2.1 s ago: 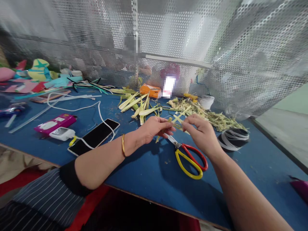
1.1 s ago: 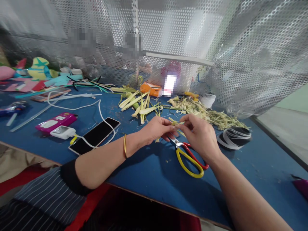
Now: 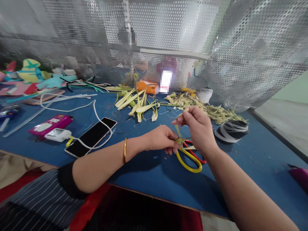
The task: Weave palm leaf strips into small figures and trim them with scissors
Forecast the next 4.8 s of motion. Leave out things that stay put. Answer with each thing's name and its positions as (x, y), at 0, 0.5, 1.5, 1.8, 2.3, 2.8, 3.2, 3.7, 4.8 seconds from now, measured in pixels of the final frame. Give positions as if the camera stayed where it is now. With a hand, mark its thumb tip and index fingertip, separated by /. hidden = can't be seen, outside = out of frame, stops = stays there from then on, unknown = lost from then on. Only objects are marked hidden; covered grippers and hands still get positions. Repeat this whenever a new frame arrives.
knotted pale green palm leaf strips: (180, 140) (174, 124) (166, 116) (165, 115) (166, 116) (165, 118) (167, 117) (167, 119) (171, 125)
left hand: (184, 147)/(180, 151) (181, 129)/(179, 133) (172, 115)/(172, 119) (169, 117)/(171, 116) (168, 118)/(172, 117) (168, 118)/(169, 117) (167, 117)/(170, 116) (167, 113)/(170, 123) (174, 117)/(172, 128)
right hand: (183, 111)/(185, 115) (192, 106)/(192, 114) (183, 115)/(184, 121) (163, 126)/(166, 136) (170, 134)/(173, 139) (167, 141)/(169, 146) (175, 118)/(176, 122) (172, 123)/(174, 132) (174, 117)/(175, 124)

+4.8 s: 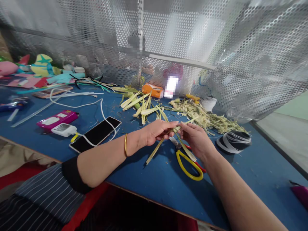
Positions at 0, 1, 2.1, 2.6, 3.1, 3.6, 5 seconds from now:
knotted pale green palm leaf strips: (175, 130) (179, 140) (176, 131) (171, 128) (173, 126) (176, 133) (179, 131)
left hand: (179, 122)/(176, 133) (184, 141)/(179, 147) (178, 128)/(175, 137) (174, 125)/(170, 130) (174, 120)/(173, 128) (180, 133)/(175, 137) (182, 129)/(182, 135)
right hand: (179, 122)/(179, 129) (175, 128)/(179, 135) (184, 120)/(185, 129) (173, 134)/(173, 139) (177, 124)/(176, 130) (179, 124)/(184, 133) (191, 119)/(188, 124)

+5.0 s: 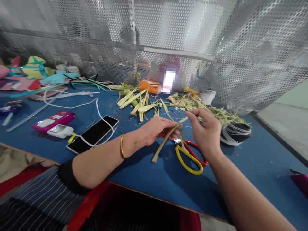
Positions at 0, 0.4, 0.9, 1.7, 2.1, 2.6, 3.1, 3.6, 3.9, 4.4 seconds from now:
knotted pale green palm leaf strips: (177, 126) (173, 118) (172, 121) (170, 120) (169, 122) (174, 130) (176, 130) (176, 136) (177, 139) (167, 120)
left hand: (180, 124)/(180, 131) (175, 119)/(178, 118) (175, 123)/(176, 119) (173, 119)/(174, 121) (173, 121)/(172, 123) (179, 129)/(176, 134) (179, 130)/(178, 135) (179, 136)/(176, 141) (181, 140)/(177, 145) (170, 116)/(171, 121)
right hand: (188, 114)/(186, 119) (169, 127)/(172, 136) (171, 131)/(176, 139) (172, 122)/(172, 128) (171, 126)/(174, 135) (177, 118)/(178, 124) (179, 116)/(179, 126) (175, 122)/(175, 127) (176, 124)/(178, 131) (171, 124)/(173, 131)

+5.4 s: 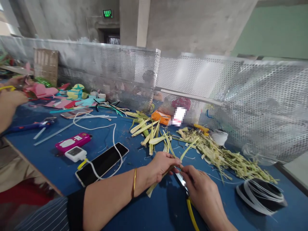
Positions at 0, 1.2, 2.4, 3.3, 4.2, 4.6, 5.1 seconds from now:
knotted pale green palm leaf strips: (176, 164) (177, 162) (183, 161) (186, 152) (181, 162) (191, 197) (179, 167)
left hand: (182, 162)/(180, 164) (182, 160)/(180, 162) (186, 165)/(187, 162) (177, 148)/(185, 151) (186, 160)/(186, 166) (201, 198)/(198, 208) (181, 158)/(184, 164)
right hand: (183, 171)/(182, 174) (184, 170)/(183, 175) (178, 172)/(181, 185) (197, 166)/(194, 168) (188, 170)/(188, 172) (188, 169)/(189, 177) (183, 177)/(179, 180)

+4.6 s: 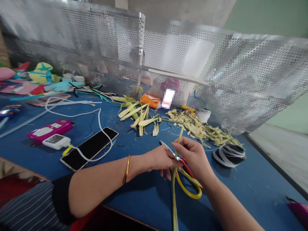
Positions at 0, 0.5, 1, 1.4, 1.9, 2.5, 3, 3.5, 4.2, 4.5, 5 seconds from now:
knotted pale green palm leaf strips: (176, 164) (166, 143) (167, 138) (168, 140) (167, 140) (171, 142) (166, 140) (174, 143) (169, 138) stops
left hand: (184, 164)/(181, 171) (168, 135)/(170, 140) (169, 137)/(174, 135) (172, 139)/(175, 135) (173, 143)/(174, 138) (175, 141)/(176, 138) (167, 136)/(168, 133) (176, 147)/(177, 149) (172, 139)/(172, 139) stops
right hand: (173, 142)/(175, 149) (169, 150)/(166, 153) (173, 146)/(168, 146) (173, 146)/(169, 146) (162, 153)/(159, 154) (178, 139)/(180, 145) (171, 145)/(168, 142) (179, 139)/(180, 146) (174, 142)/(176, 147) (178, 145)/(176, 142) (179, 142)/(178, 139)

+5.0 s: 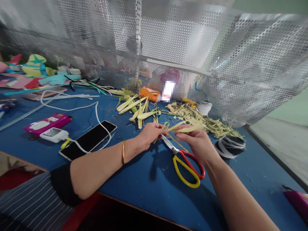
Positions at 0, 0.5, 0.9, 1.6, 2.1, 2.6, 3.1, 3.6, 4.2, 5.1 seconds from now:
knotted pale green palm leaf strips: (168, 130) (171, 132) (171, 134) (175, 142) (178, 148) (177, 147) (171, 135) (168, 128) (167, 127) (167, 129)
left hand: (169, 132)/(169, 132) (169, 134)/(167, 133) (170, 136)/(169, 135) (172, 145)/(174, 146) (180, 155)/(174, 157) (184, 154)/(175, 159) (177, 138)/(174, 144) (175, 133)/(169, 136) (173, 127)/(169, 131) (173, 129)/(171, 132)
right hand: (177, 134)/(177, 131) (176, 130)/(178, 138) (173, 133)/(175, 139) (175, 133)/(178, 141) (188, 123)/(189, 132) (182, 125)/(181, 132) (184, 127)/(183, 129) (170, 136)/(173, 147) (177, 137)/(181, 147) (168, 145)/(164, 150)

